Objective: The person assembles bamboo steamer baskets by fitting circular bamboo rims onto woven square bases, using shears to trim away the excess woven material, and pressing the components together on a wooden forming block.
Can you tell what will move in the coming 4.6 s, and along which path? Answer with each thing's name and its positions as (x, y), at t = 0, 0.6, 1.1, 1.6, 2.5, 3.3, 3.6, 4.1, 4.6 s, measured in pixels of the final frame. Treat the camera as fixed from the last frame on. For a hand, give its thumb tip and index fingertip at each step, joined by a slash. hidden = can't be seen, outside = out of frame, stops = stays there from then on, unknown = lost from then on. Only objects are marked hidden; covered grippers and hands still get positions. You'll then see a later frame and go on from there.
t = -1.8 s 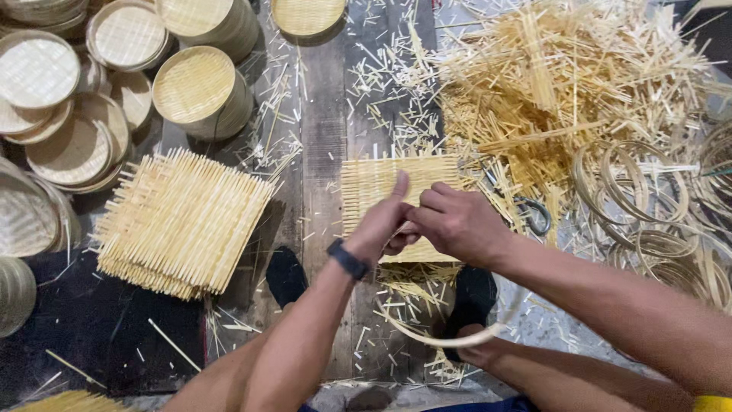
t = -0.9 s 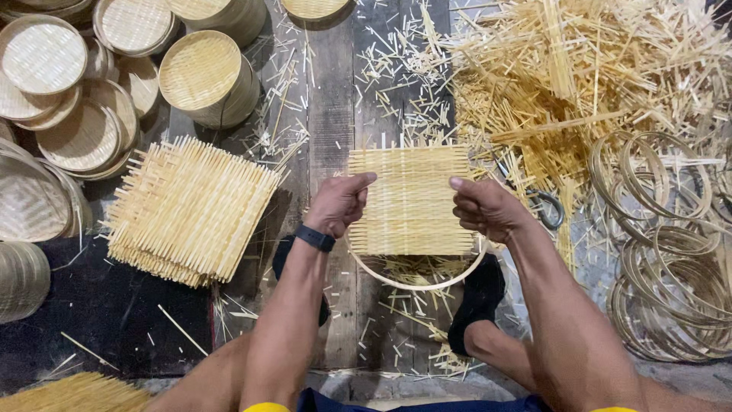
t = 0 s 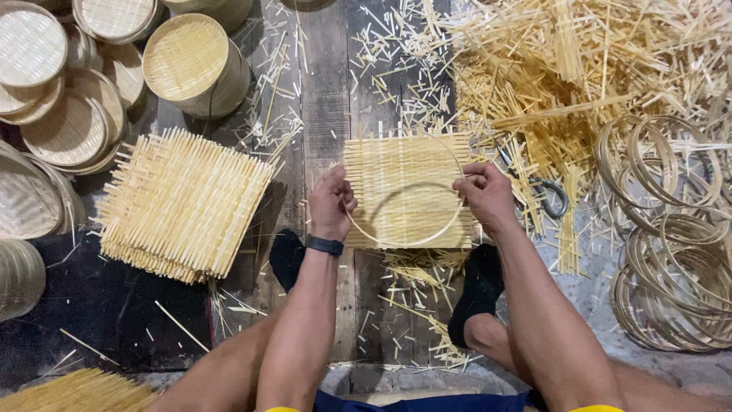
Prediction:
circular bamboo rim: (403, 190) (406, 195) (407, 193) (407, 194) (416, 190) (408, 186) (404, 185) (422, 174) (400, 204)
woven bamboo mat: (408, 191) (408, 191) (408, 191) (408, 191) (411, 161) (410, 151) (407, 155) (435, 164) (428, 194)
large metal shears: (535, 189) (535, 189) (535, 189) (535, 189) (535, 189) (535, 189) (535, 189) (535, 189) (587, 174)
left hand: (341, 176)/(345, 174) (355, 197)/(349, 189) (356, 195)/(349, 190) (357, 194)/(352, 191) (404, 142)/(406, 141) (405, 136)/(403, 140) (401, 133)/(397, 144) (416, 159)/(405, 143) (377, 240)/(375, 214)
right hand: (456, 179)/(457, 176) (455, 182)/(459, 179) (455, 182)/(458, 180) (456, 183)/(459, 182) (382, 238)/(387, 203) (422, 135)/(421, 149) (442, 131)/(436, 160) (558, 152)/(567, 151) (521, 210)/(536, 204)

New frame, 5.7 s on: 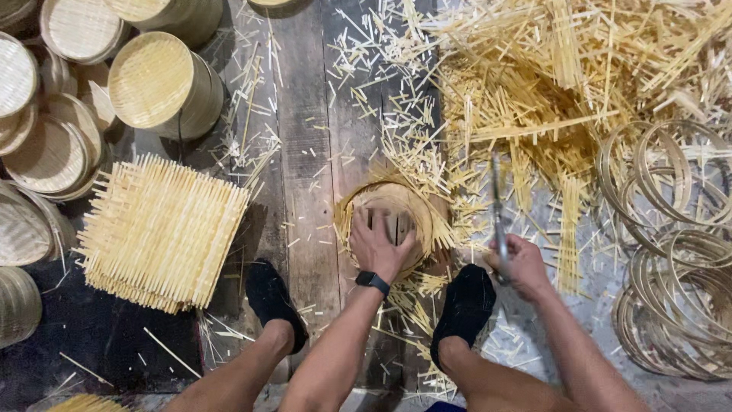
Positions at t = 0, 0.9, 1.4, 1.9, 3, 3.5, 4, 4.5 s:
circular bamboo rim: (389, 225) (392, 231) (398, 233) (400, 236) (401, 234) (400, 236) (401, 237) (395, 239)
woven bamboo mat: (390, 223) (393, 230) (399, 232) (400, 236) (400, 233) (399, 235) (400, 236) (393, 239)
large metal shears: (499, 223) (468, 221) (468, 222) (468, 215) (465, 209) (464, 209) (453, 209) (454, 209)
round wooden forming block: (389, 223) (393, 228) (398, 230) (401, 232) (402, 230) (401, 231) (401, 233) (395, 236)
left hand: (411, 233)/(375, 201) (415, 243)/(368, 203) (419, 247)/(376, 200) (413, 260)/(396, 199) (411, 256)/(395, 197) (406, 258)/(397, 199) (401, 265)/(406, 207) (418, 254)/(403, 213)
right hand: (487, 258)/(492, 248) (471, 245)/(500, 231) (475, 238)/(491, 231) (486, 226)/(498, 219) (483, 221)/(492, 215) (467, 225)/(499, 210) (468, 225)/(491, 215) (480, 217)/(484, 216)

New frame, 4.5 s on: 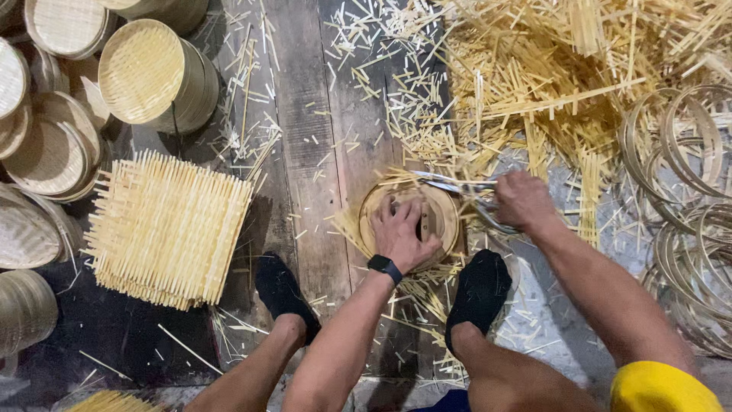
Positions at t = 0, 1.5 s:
right hand: (498, 196)/(502, 194) (478, 201)/(502, 186)

